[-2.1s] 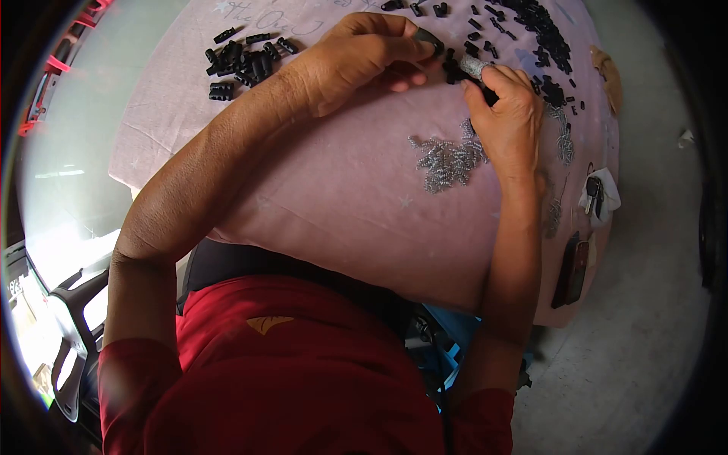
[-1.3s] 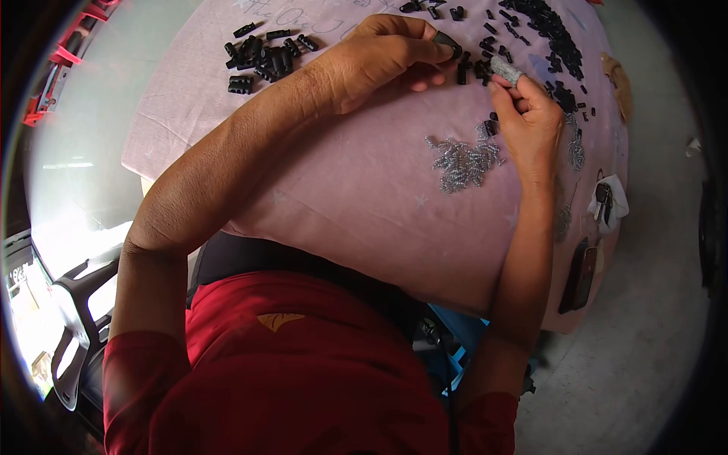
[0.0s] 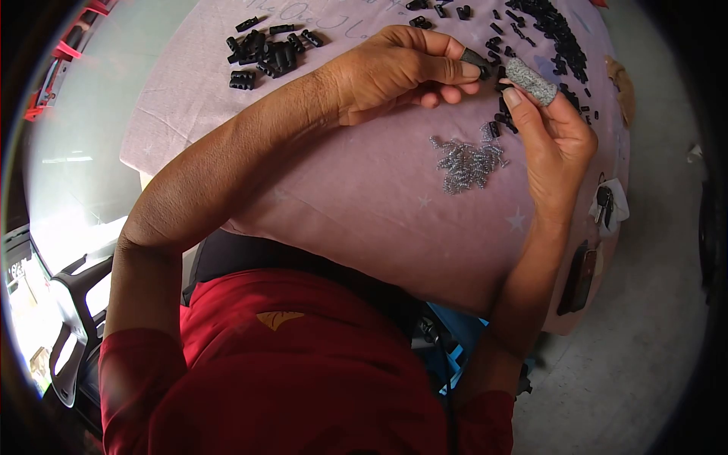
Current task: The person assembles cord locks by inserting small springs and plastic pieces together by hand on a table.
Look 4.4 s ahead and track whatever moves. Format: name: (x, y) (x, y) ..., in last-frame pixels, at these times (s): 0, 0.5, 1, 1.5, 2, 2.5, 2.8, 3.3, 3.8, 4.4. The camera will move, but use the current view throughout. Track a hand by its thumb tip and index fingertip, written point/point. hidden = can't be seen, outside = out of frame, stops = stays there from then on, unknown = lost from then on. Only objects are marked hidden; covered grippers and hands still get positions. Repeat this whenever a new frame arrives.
black plastic cord lock body: (483, 73) (493, 86) (494, 91) (490, 96) (494, 99) (495, 97) (493, 99) (500, 95) (494, 99) (491, 91)
small black plastic plunger: (502, 88) (508, 88) (505, 92) (499, 99) (503, 102) (502, 101) (499, 102) (510, 97) hidden hidden
left hand: (471, 70)/(476, 78) (476, 79)/(482, 85) (473, 80)/(483, 87) (473, 88)/(476, 92) (477, 91)/(478, 93) (474, 88)/(485, 92) (473, 90)/(482, 93) (484, 83)/(492, 93) (482, 93)/(486, 98) (479, 82)/(484, 92)
right hand: (511, 93)/(514, 73) (516, 96)/(525, 71) (509, 101)/(518, 80) (505, 107)/(513, 97) (512, 110)/(519, 90) (511, 111)/(519, 92) (508, 112)/(517, 95) (517, 104)/(523, 81) (509, 100)/(514, 79) (475, 108)/(503, 81)

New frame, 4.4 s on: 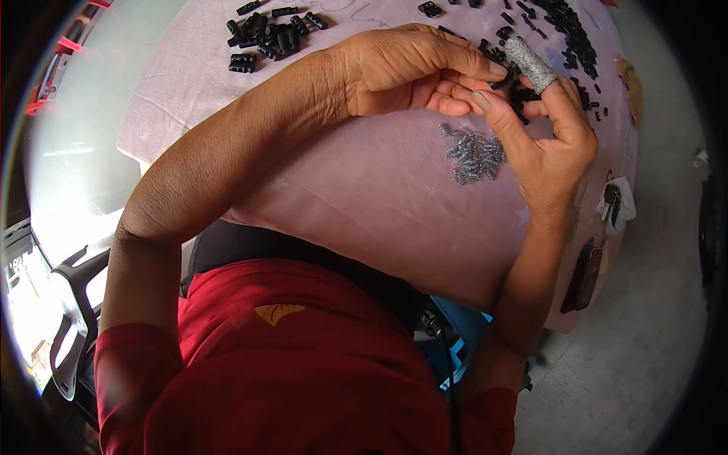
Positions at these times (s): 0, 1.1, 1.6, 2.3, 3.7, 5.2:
black plastic cord lock body: (506, 78) (509, 84) (500, 94) (520, 56) (318, 31) (318, 31)
black plastic cord lock body: hidden hidden hidden (461, 45) (461, 45) (467, 63)
left hand: (493, 69)/(497, 79) (494, 73)/(500, 88) (492, 84)/(488, 97) (485, 158)/(490, 150) (456, 22)/(453, 16) (455, 60)/(468, 45)
right hand: (488, 96)/(517, 69) (492, 89)/(517, 87) (485, 94)/(509, 102) (498, 61)/(505, 65) (505, 75)/(514, 70) (511, 112)/(512, 103)

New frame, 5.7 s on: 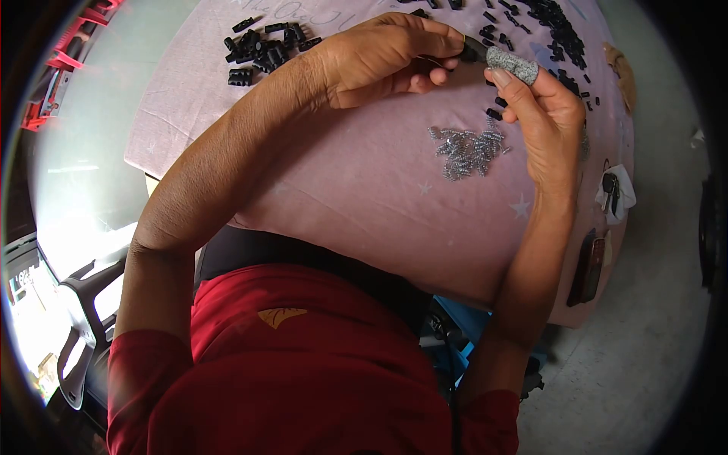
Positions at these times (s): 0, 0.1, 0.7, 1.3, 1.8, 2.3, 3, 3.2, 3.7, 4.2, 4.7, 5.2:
black plastic cord lock body: (468, 55) (466, 54) (477, 66) (471, 51) (480, 58) (480, 60) (450, 13) (447, 11) (445, 15) (460, 36) (477, 56) (483, 58)
left hand: (458, 46)/(464, 58) (455, 43)/(462, 56) (465, 69)/(469, 66) (450, 38)/(461, 50) (461, 55)/(464, 54) (463, 55)/(469, 58) (434, 8)/(443, 19) (431, 8)/(440, 19) (429, 12)/(438, 21) (444, 27)/(447, 34) (459, 49)/(464, 52) (468, 56)/(472, 61)
right hand: (498, 75)/(494, 66) (498, 74)/(494, 65) (494, 69)/(493, 58) (494, 65)/(500, 54) (499, 64)/(504, 55) (494, 64)/(499, 56) (479, 77)/(481, 70) (503, 79)/(507, 72) (497, 61)/(500, 59) (478, 44)/(481, 42) (508, 59)/(501, 45) (512, 58)/(512, 43)

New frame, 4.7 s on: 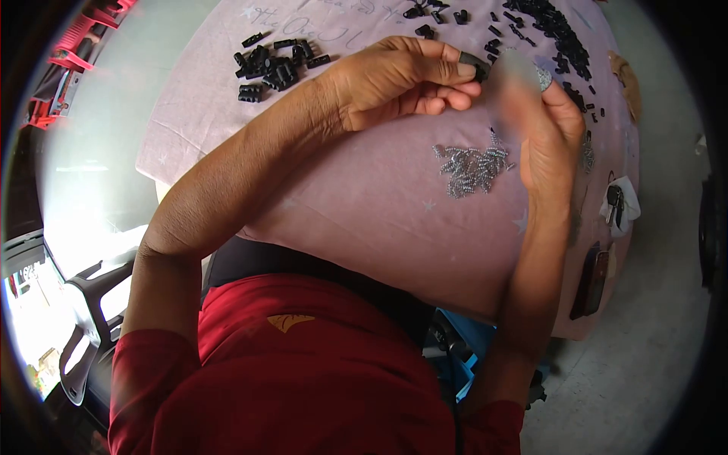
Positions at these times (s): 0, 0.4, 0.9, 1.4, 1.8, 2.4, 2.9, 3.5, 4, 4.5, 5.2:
black plastic cord lock body: (480, 75) (486, 73) (484, 71) (482, 70) (480, 73) (483, 72) (479, 70) (492, 85) (489, 83) (487, 86) (499, 78)
left hand: (463, 68)/(468, 71) (472, 76)/(476, 80) (470, 72)/(475, 75) (467, 72)/(472, 78) (466, 71)/(472, 77) (472, 73)/(476, 83) (471, 69)/(474, 81) (475, 79)/(483, 90) (474, 81)/(482, 92) (467, 85)/(478, 93) (473, 81)/(479, 98)
right hand: (511, 77)/(504, 63) (515, 77)/(515, 61) (503, 82)/(508, 61) (502, 84)/(506, 63) (498, 87)/(502, 67) (494, 85)/(495, 66) (472, 93)/(492, 52) (472, 99)/(492, 59) (477, 98)/(494, 59) (479, 96)/(487, 65) (496, 89)/(500, 73)

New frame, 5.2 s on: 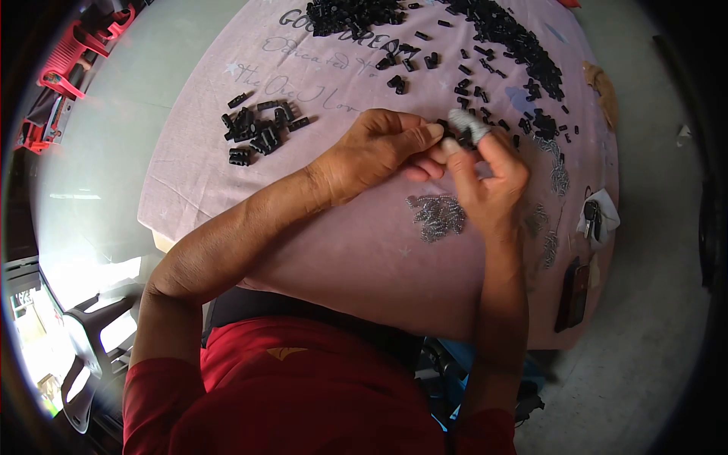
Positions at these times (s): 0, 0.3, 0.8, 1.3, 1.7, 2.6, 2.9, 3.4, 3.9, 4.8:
black plastic cord lock body: (461, 135) (399, 124) (299, 118) stops
black plastic cord lock body: hidden hidden hidden (383, 65) (397, 80) (431, 120) (427, 118) (437, 131) (439, 135) (445, 133)
left hand: (438, 137)/(444, 151) (443, 216)/(442, 207) (442, 221)/(447, 211) (372, 79)/(370, 71) (442, 131)/(441, 141) (420, 113)/(424, 121) (416, 113)/(421, 121) (420, 120)/(426, 125) (423, 132)/(429, 124) (432, 131)/(442, 130)
right hand: (461, 140)/(464, 124) (457, 131)/(461, 130) (349, 104)/(372, 104) (438, 140)/(440, 131) (448, 139)/(448, 127) (472, 170)/(477, 165) (478, 176)/(483, 173) (473, 171)/(472, 169) (478, 152)/(473, 137) (459, 139)/(459, 121)

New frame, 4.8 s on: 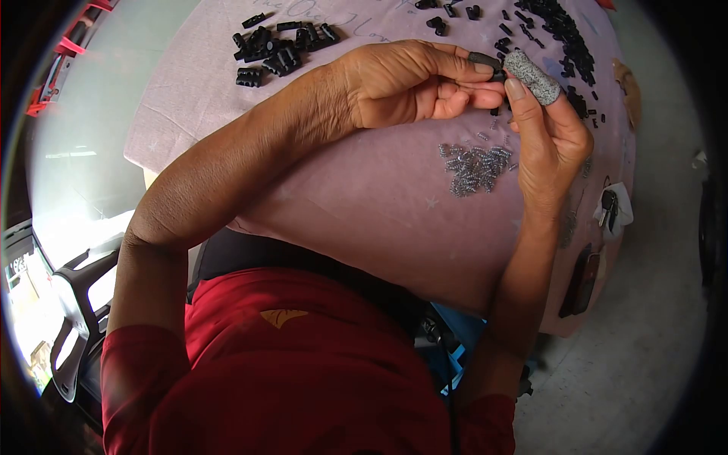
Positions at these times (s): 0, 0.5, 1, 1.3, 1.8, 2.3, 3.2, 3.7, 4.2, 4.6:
black plastic cord lock body: (498, 76) (491, 61) (470, 34) (472, 38) (495, 71) (494, 69) (493, 78) (499, 78) (500, 94) (494, 94)
small black plastic plunger: hidden hidden hidden (515, 89) (513, 80) (502, 73) (507, 79) (510, 83) hidden hidden
left hand: (487, 70)/(495, 73) (476, 54)/(479, 59) (455, 30)/(465, 37) (459, 36)/(466, 44) (477, 63)/(476, 66) (479, 65)/(480, 65) (479, 66)/(483, 71) (479, 71)/(481, 72) (483, 85)/(490, 85) (479, 89)/(485, 91)
right hand: (511, 86)/(514, 67) (524, 92)/(524, 82) (521, 92)/(527, 91) (520, 94)/(527, 93) (522, 87)/(521, 73) (500, 83)/(505, 63) (497, 88)/(496, 77) (518, 92)/(519, 74) (513, 98)/(513, 84) (505, 96)/(507, 96)

